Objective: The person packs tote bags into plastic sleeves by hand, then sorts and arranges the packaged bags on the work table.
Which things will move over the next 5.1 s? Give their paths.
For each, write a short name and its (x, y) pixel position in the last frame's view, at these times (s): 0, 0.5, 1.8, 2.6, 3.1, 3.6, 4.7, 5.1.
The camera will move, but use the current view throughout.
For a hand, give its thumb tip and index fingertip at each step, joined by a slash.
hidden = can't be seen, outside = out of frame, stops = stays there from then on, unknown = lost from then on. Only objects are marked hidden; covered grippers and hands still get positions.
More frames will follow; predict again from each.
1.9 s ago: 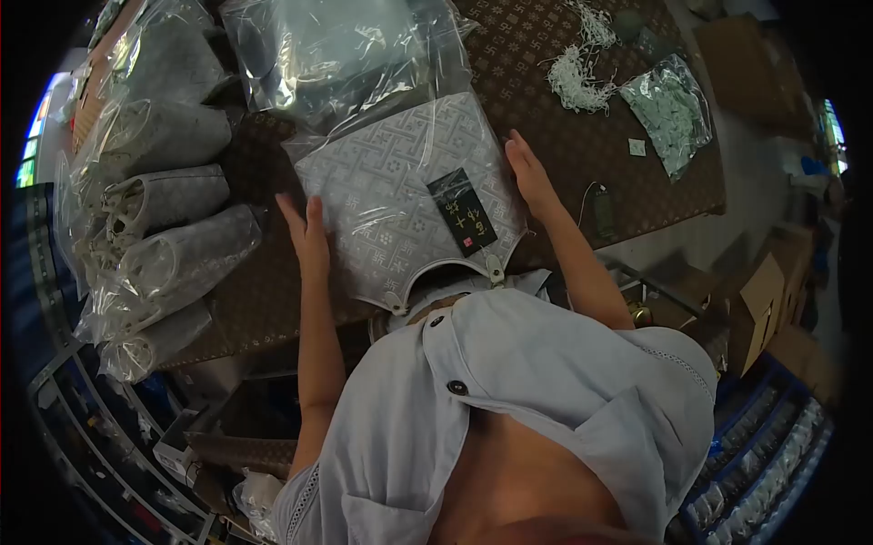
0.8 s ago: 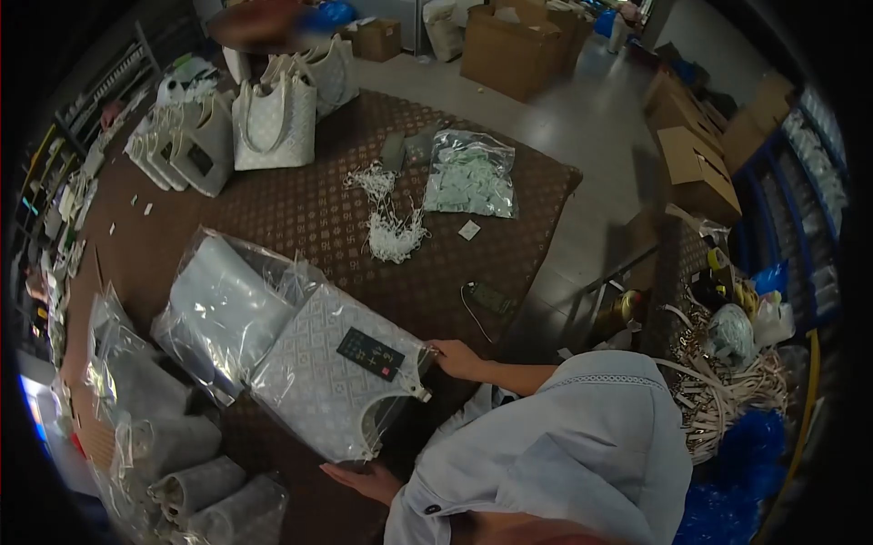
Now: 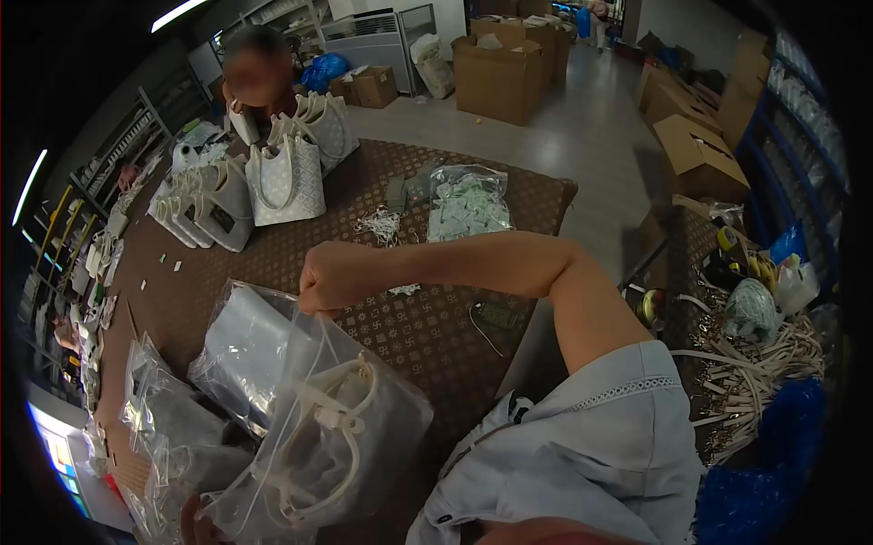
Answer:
white patterned tote bag: (341, 443) (329, 425) (333, 421) (328, 419) (315, 431) (302, 442) (318, 455) (314, 457)
clear plastic zip sleeve: (321, 433) (316, 425) (316, 423) (313, 420) (304, 429) (285, 440) (313, 445) (304, 450)
left hand: (213, 493)/(197, 476) (219, 509)/(213, 493) (267, 460)/(260, 448) (264, 512)/(252, 503) (260, 530)/(243, 523) (325, 336)/(319, 334) (261, 483)/(260, 488) (262, 501)/(230, 506)
right hand: (305, 307)/(330, 314) (325, 315)/(314, 307) (337, 340)/(337, 334) (335, 328)/(331, 320) (338, 328)/(339, 319) (338, 322)/(336, 314) (367, 317)/(374, 310) (345, 287)/(347, 314)

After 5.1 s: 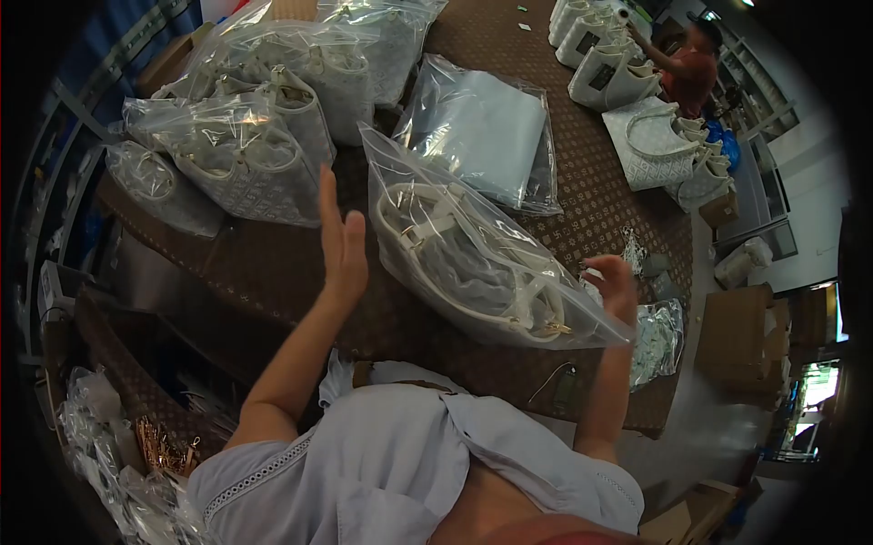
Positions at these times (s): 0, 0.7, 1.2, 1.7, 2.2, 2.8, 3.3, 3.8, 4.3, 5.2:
white patterned tote bag: (471, 266) (456, 293) (446, 298) (415, 304) (312, 292) (251, 233) (259, 195) (266, 149) (274, 161) (274, 161)
clear plastic zip sleeve: (477, 252) (452, 266) (452, 289) (420, 292) (311, 279) (244, 218) (251, 185) (251, 138) (257, 147) (257, 147)
white patterned tote bag: (300, 112) (300, 112) (300, 112) (300, 112) (300, 112) (293, 94) (400, 150) (454, 209) (456, 233) (421, 262)
left hand: (377, 192)/(349, 141) (423, 195)/(394, 162) (442, 187)/(455, 174) (322, 187)/(318, 182) (228, 285)/(209, 263) (305, 288)/(248, 281) (309, 229)/(258, 229) (318, 195)/(279, 196) (442, 270)/(427, 217) (365, 357)/(363, 351)
right hand: (629, 266)/(595, 264) (442, 193)/(417, 166) (465, 224)/(480, 219) (440, 254)/(456, 252) (272, 230)/(282, 221) (310, 115)/(302, 108) (453, 195)/(459, 183) (505, 291)/(509, 280) (460, 321)/(471, 316) (405, 338)/(409, 297)

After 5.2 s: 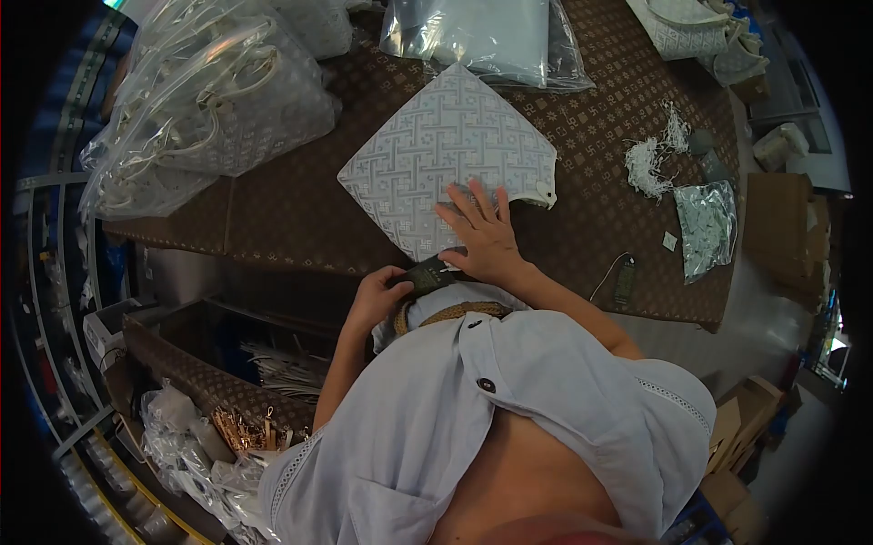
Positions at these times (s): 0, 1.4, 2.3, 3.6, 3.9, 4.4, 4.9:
white patterned tote bag: (447, 166) (488, 201) stops
clear plastic zip sleeve: hidden (486, 4) (574, 1) (549, 79) (544, 74) (505, 108) (507, 116)
left hand: (409, 285)/(407, 277) (487, 201)/(478, 126) (438, 81)/(438, 73) (476, 128)/(454, 104) (485, 121)/(476, 76) (462, 181)/(485, 159) (518, 153)/(522, 117)
right hand: (448, 257)/(442, 211) (528, 108)/(537, 88) outside (608, 140)/(591, 135) (582, 117)/(567, 119) (563, 158)/(547, 158) (538, 154)/(531, 165)

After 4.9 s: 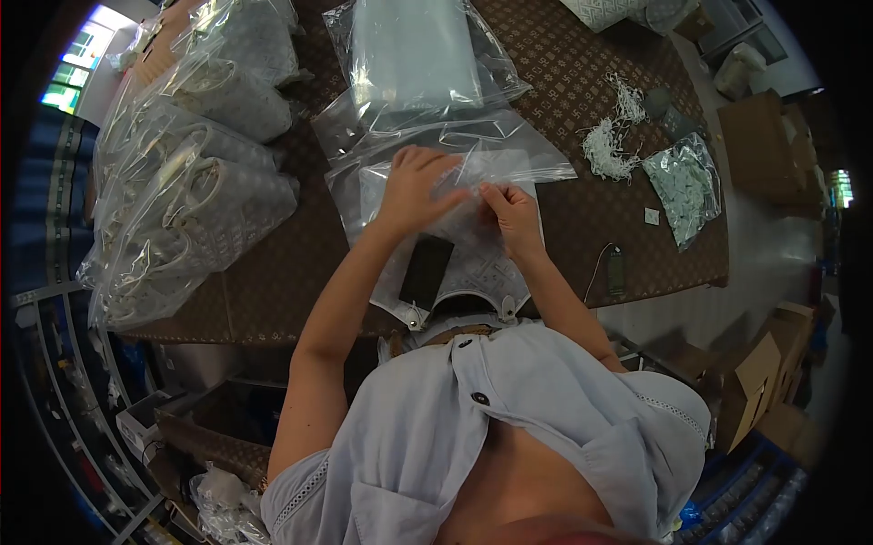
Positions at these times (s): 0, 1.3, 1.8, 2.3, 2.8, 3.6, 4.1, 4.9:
clear plastic zip sleeve: (443, 157) (442, 154) (433, 159) (428, 160) (410, 159) (380, 63) (424, 65) (435, 96)
left hand: (462, 192)/(456, 154) (443, 203)/(442, 200) (328, 194)/(330, 190) (335, 212)/(332, 205) (309, 241)/(306, 234) (254, 148)/(225, 125) (342, 146)/(344, 140) (356, 170)/(353, 165)
right hand: (483, 186)/(481, 198) (492, 191)/(497, 184) (562, 159)/(567, 151) (538, 158)/(542, 153) (520, 179)/(521, 175) (578, 65)/(575, 71) (525, 119)/(516, 115) (531, 147)/(528, 140)

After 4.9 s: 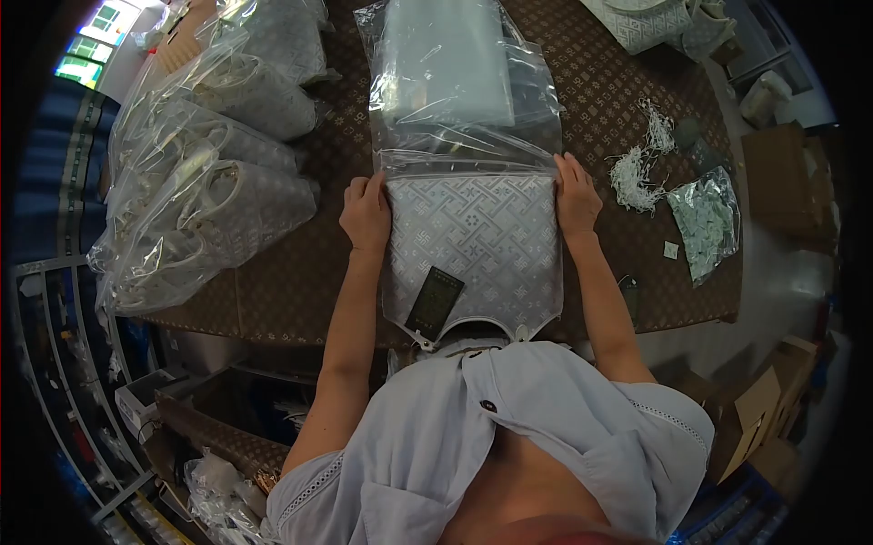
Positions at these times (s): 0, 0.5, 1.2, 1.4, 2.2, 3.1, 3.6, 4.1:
clear plastic zip sleeve: (467, 112) (456, 141) (468, 194) (471, 188) (458, 219) (466, 204) (471, 208) (466, 222)
left hand: (380, 182)/(377, 177) (382, 218)/(381, 207) (380, 274)/(376, 253) (394, 256)/(391, 242) (396, 297)/(393, 288) (401, 273)/(399, 267) (409, 297)/(411, 290) (430, 324)/(399, 278)
right hand: (560, 174)/(557, 165) (563, 202)/(560, 185) (573, 268)/(570, 252) (570, 258)/(568, 241) (477, 336)/(462, 327) (429, 344)/(418, 327) (454, 316)/(446, 296) (568, 278)/(582, 228)

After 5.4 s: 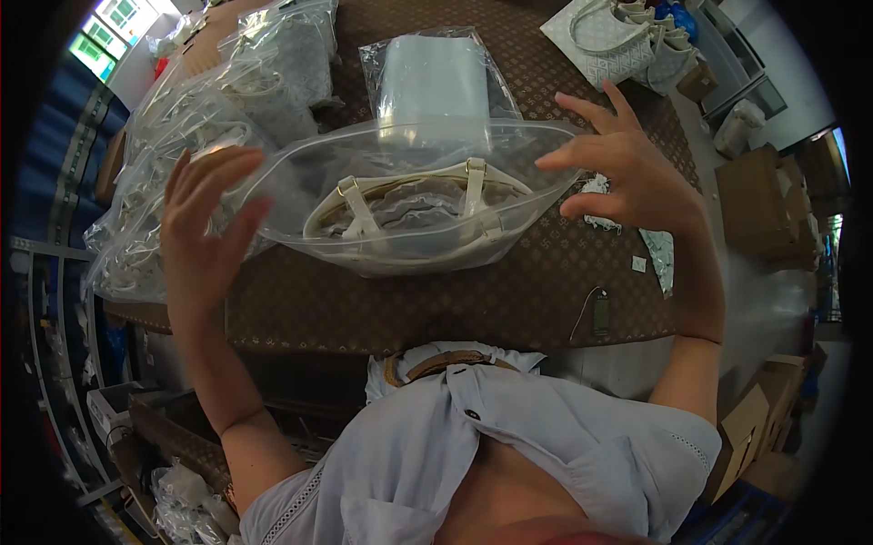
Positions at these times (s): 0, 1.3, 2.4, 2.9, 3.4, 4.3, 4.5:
white patterned tote bag: (416, 221) (427, 208) (399, 221) (390, 225) (423, 233) (450, 257) (423, 261)
clear plastic zip sleeve: (409, 193) (415, 185) (379, 192) (372, 197) (410, 207) (438, 230) (417, 240)
left hand: (268, 195)/(259, 166) (245, 240)/(235, 229) (516, 161)/(509, 159) (558, 167)/(545, 166) (448, 174)/(441, 173) (339, 192)/(326, 163) (356, 171)/(328, 140)
right hand: (568, 191)/(561, 169) (568, 158)/(572, 152) (576, 161)/(581, 163) (574, 168)/(580, 167) (591, 176)/(601, 182) (432, 144)/(397, 161) (393, 139)/(361, 146)

